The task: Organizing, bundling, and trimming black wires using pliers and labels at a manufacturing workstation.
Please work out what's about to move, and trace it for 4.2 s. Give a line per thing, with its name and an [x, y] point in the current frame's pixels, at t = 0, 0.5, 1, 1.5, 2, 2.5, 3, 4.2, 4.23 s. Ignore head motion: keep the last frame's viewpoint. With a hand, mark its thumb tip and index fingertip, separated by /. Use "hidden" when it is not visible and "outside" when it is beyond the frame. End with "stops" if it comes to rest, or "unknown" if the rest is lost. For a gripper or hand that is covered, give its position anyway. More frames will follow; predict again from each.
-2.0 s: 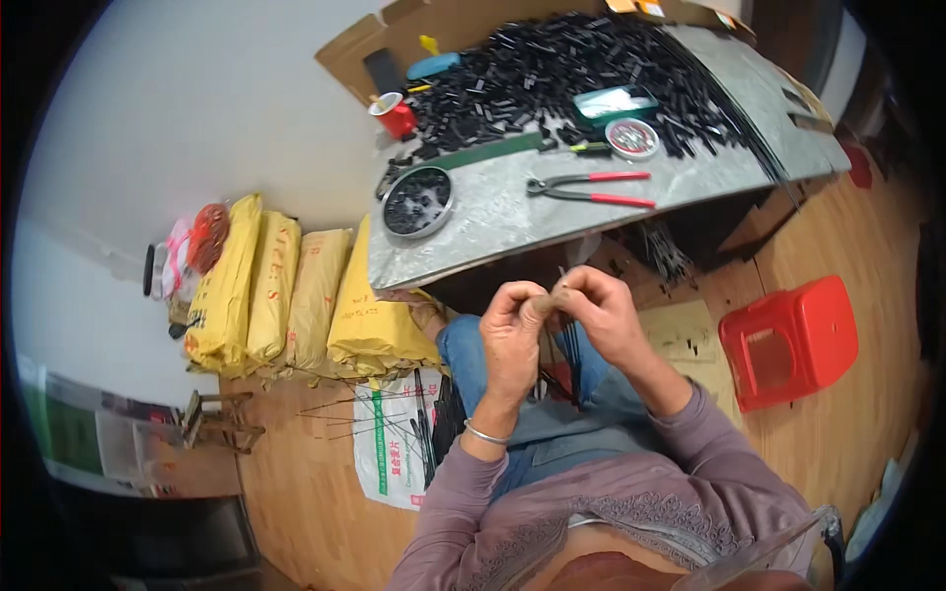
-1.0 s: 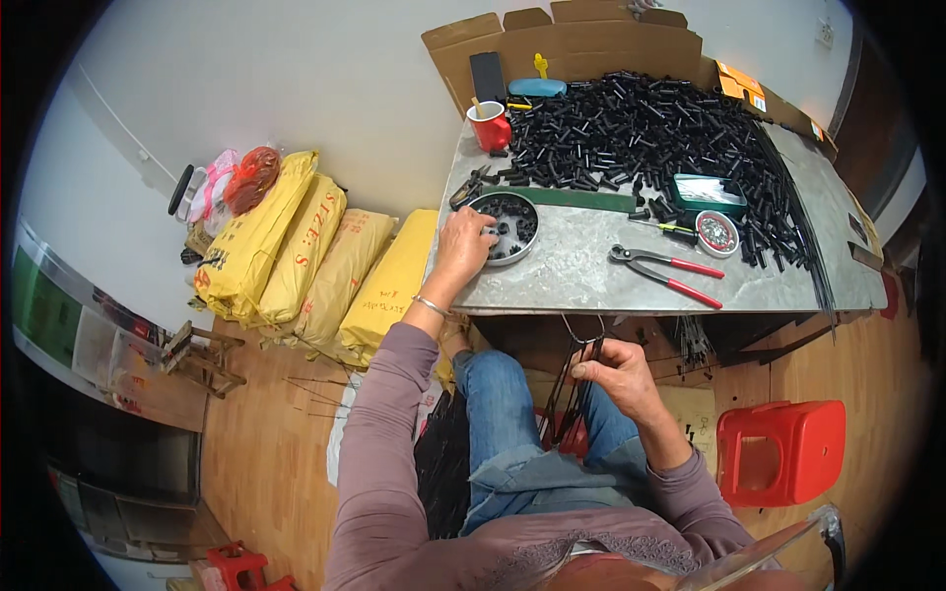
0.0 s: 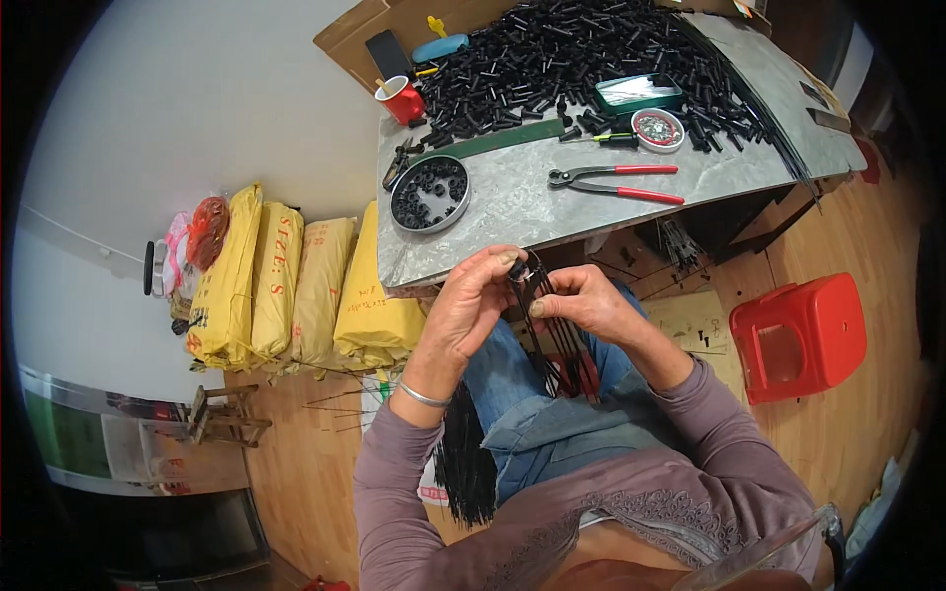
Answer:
bundle of black wire ribs: [553, 332] [557, 329] [559, 329] [560, 330] [560, 339] [554, 336] [542, 342] [536, 362] [536, 362]
round black plastic hub: [519, 269] [520, 272] [527, 263] [525, 266] [533, 282] [526, 262] [507, 285] [492, 305] [493, 304]
left hand: [501, 258]/[521, 255] [509, 260]/[523, 259] [515, 258]/[527, 256] [526, 275]/[525, 251] [523, 283]/[529, 260] [526, 268]/[525, 257] [519, 287]/[515, 280] [472, 300]/[504, 296] [472, 299]/[505, 295]
right hand: [532, 306]/[538, 313] [534, 311]/[539, 316] [535, 303]/[542, 311] [545, 289]/[545, 298] [543, 297]/[546, 305] [534, 288]/[550, 295] [533, 303]/[541, 299] [513, 316]/[519, 289] [514, 315]/[521, 290]

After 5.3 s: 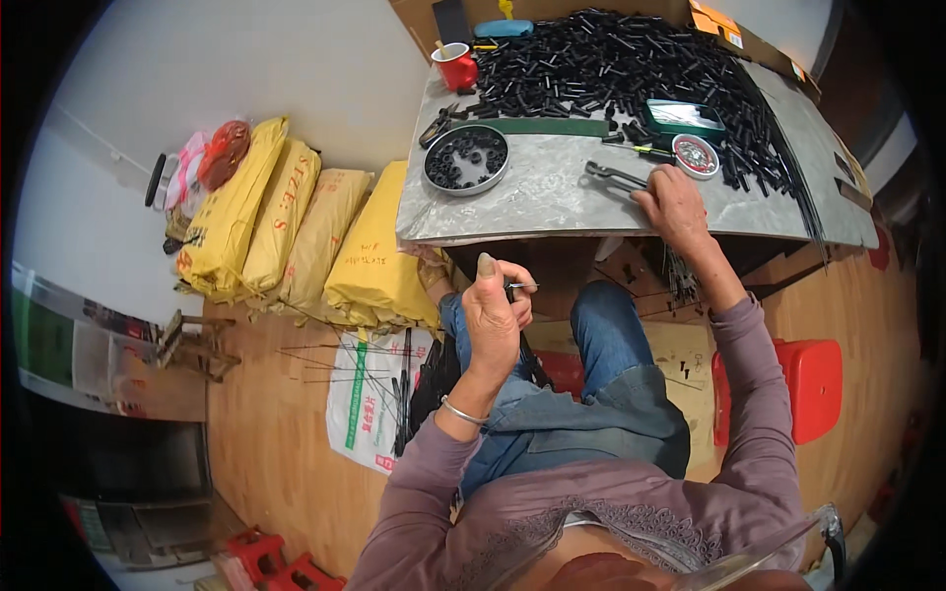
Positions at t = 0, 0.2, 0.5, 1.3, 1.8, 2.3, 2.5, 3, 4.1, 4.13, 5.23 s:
bundle of black wire ribs: [523, 349] [521, 348] [526, 351] [532, 340] [534, 359] [529, 345] [529, 343] [528, 344] [545, 348] [546, 345] [561, 330]
round black plastic hub: [508, 290] [509, 286] [516, 282] [508, 293] [515, 313] [528, 309] [527, 309] [530, 306] [525, 301] [526, 297] [528, 288]
red-handled pliers: [641, 186] [640, 207] [605, 270] [598, 310] [605, 357] [602, 354] [597, 348] [597, 345] [683, 148] [683, 147] [698, 120]
left hand: [480, 258]/[528, 286] [483, 256]/[530, 285] [486, 253]/[534, 278] [481, 264]/[520, 289] [494, 285]/[527, 308] [506, 277]/[545, 306] [502, 278]/[541, 311] [506, 271]/[544, 308] [501, 264]/[547, 295] [500, 263]/[548, 295] [494, 270]/[552, 278]
right hand: [636, 196]/[654, 189] [629, 230]/[648, 220] [624, 279]/[629, 255] [606, 340]/[607, 336] [608, 363]/[614, 382] [606, 376]/[597, 390] [600, 363]/[587, 380] [598, 361]/[598, 384] [690, 154]/[691, 148] [688, 153]/[690, 148] [681, 138]/[686, 149]

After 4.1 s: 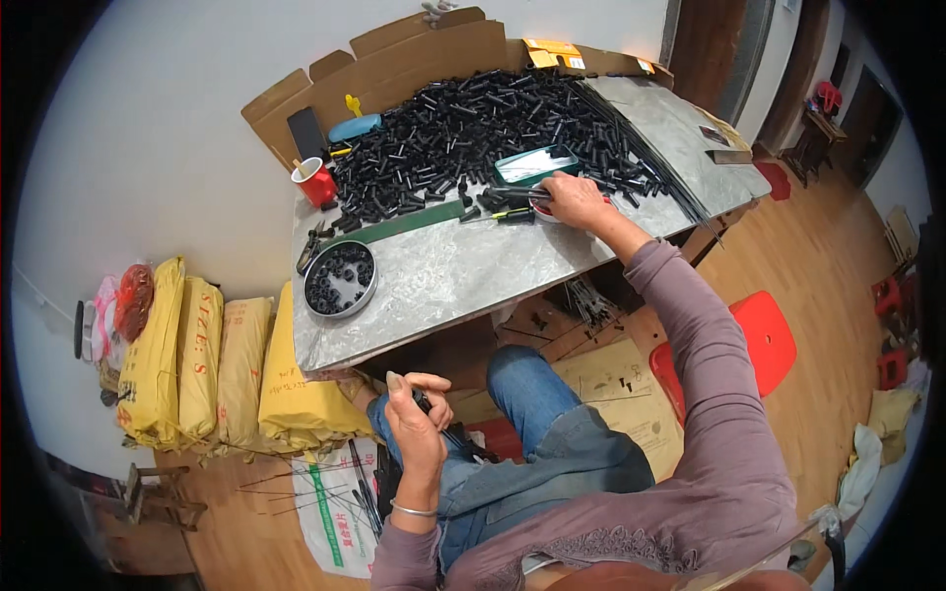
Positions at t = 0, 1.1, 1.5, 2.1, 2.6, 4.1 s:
bundle of black wire ribs: [455, 434] [460, 420] [429, 431] [421, 449] [422, 457] [418, 459]
round black plastic hub: [421, 399] [417, 393] [405, 392] [396, 421] [391, 427] [383, 426]
red-handled pliers: [540, 194] [546, 163] [459, 320] [433, 359] [427, 366] [435, 419]
left hand: [387, 377]/[442, 389] [380, 388]/[437, 376] [390, 397]/[413, 371] [384, 425]/[397, 396] [372, 429]/[397, 398] [361, 423]/[391, 406]
right hand: [546, 198]/[548, 192] [534, 187]/[543, 195] [427, 331]/[430, 349] [390, 385]/[402, 404] [393, 390]/[396, 396] [407, 438]/[391, 422]

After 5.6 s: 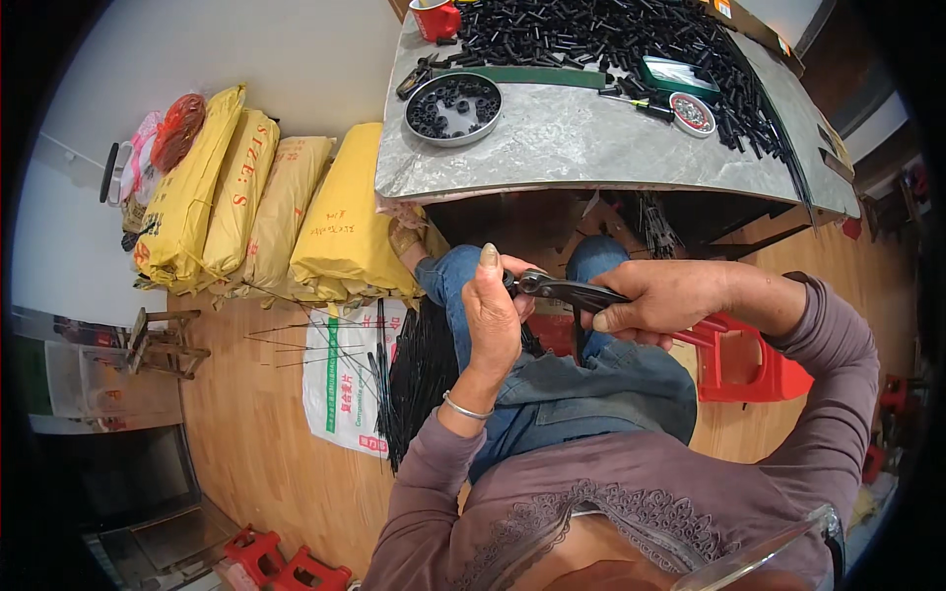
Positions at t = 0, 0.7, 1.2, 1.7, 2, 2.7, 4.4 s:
bundle of black wire ribs: [526, 334] [516, 297] hidden hidden hidden hidden hidden
red-handled pliers: [609, 303] [559, 218] [646, 142] [656, 146] stops
bundle of black wire ribs: hidden hidden hidden [769, 116] [774, 108] [784, 58] outside
left hand: [480, 251]/[534, 279] [399, 206]/[450, 203] [307, 286]/[297, 286] [408, 339]/[393, 336] [409, 353]/[396, 342] [341, 272]/[335, 272] outside
right hand: [601, 325]/[608, 331] [565, 246]/[580, 220] [632, 142]/[651, 126] [773, 126]/[788, 137] [775, 124]/[786, 133] [803, 99]/[806, 107] outside

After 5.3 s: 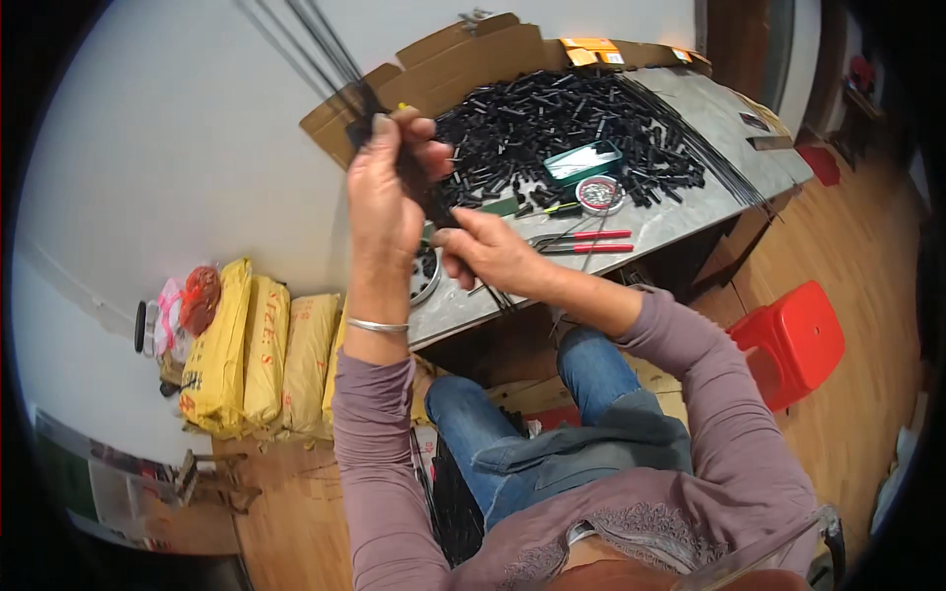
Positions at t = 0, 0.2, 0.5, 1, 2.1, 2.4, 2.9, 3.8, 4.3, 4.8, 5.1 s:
bundle of black wire ribs: [402, 165] [377, 186] [390, 207] [412, 189] [446, 168] [458, 172] [475, 252] [488, 257] [486, 246] [479, 249] [479, 250]
single hinged black wire rib: [599, 226] [599, 226] [601, 230] [593, 224] [685, 112] hidden hidden hidden hidden hidden hidden
short thin silver wire: hidden hidden hidden hidden hidden hidden hidden hidden hidden [572, 159] [491, 175]
left hand: [380, 123]/[409, 118] [347, 136]/[379, 127] [360, 144]/[392, 144] [410, 150]/[424, 135] [459, 150]/[468, 143] [466, 161]/[484, 156] [496, 277]/[509, 273] [483, 287]/[455, 223] [487, 226]/[495, 212] [486, 222]/[492, 209] [482, 221]/[488, 208]
right hand: [436, 234]/[440, 247] [458, 241]/[459, 245] [613, 217]/[599, 207] [604, 215]/[598, 208] [692, 121]/[681, 104] [503, 184]/[473, 140] [498, 203]/[467, 178] [480, 260]/[466, 267] [571, 166]/[575, 161] [576, 150]/[579, 147] [507, 157]/[508, 161]

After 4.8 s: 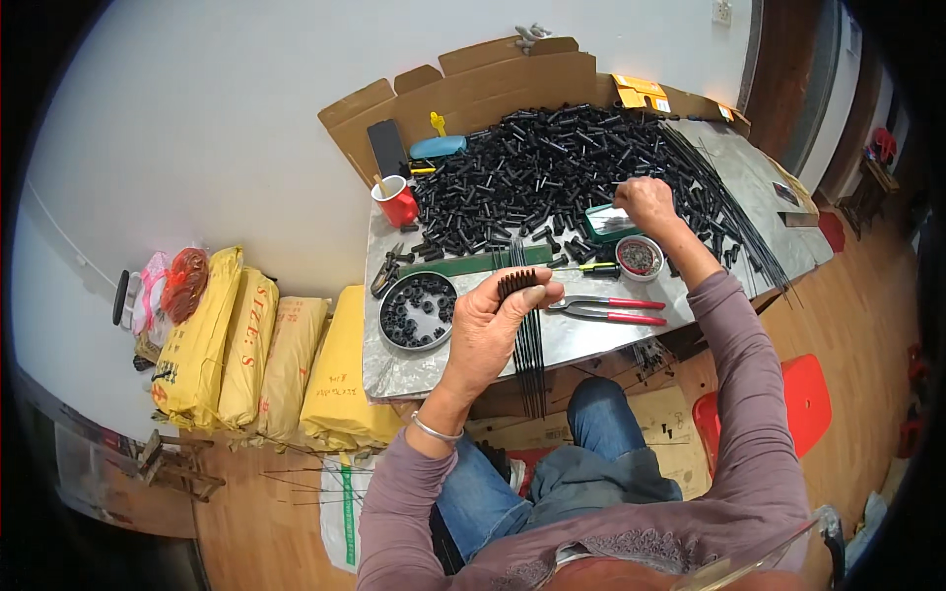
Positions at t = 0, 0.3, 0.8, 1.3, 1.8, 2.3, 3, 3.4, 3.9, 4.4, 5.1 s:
bundle of black wire ribs: [525, 318] [524, 319] [527, 322] [527, 323] [533, 325] [531, 328] [532, 328] [531, 332] [530, 337] [539, 327] [531, 317]
short thin silver wire: [613, 211] [552, 234] [531, 267] [531, 270] [541, 268] [541, 271] [543, 271] [539, 276] [535, 277] hidden hidden
left hand: [540, 290]/[547, 274] [535, 288]/[542, 272] [533, 284]/[543, 276] [537, 286]/[545, 276] [544, 288]/[554, 279] [543, 291]/[554, 279] [544, 291]/[556, 277] [548, 300]/[552, 276] [547, 318]/[546, 295] [563, 357]/[563, 318] [551, 377]/[536, 310]
right hand: [620, 204]/[623, 200] [575, 217]/[573, 221] [549, 272]/[543, 263] [551, 272]/[545, 265] [555, 269]/[561, 260] [552, 270]/[555, 262] [555, 269]/[559, 265] [547, 281]/[552, 263] [536, 292]/[545, 271] [509, 282]/[525, 269] [614, 206]/[614, 200]

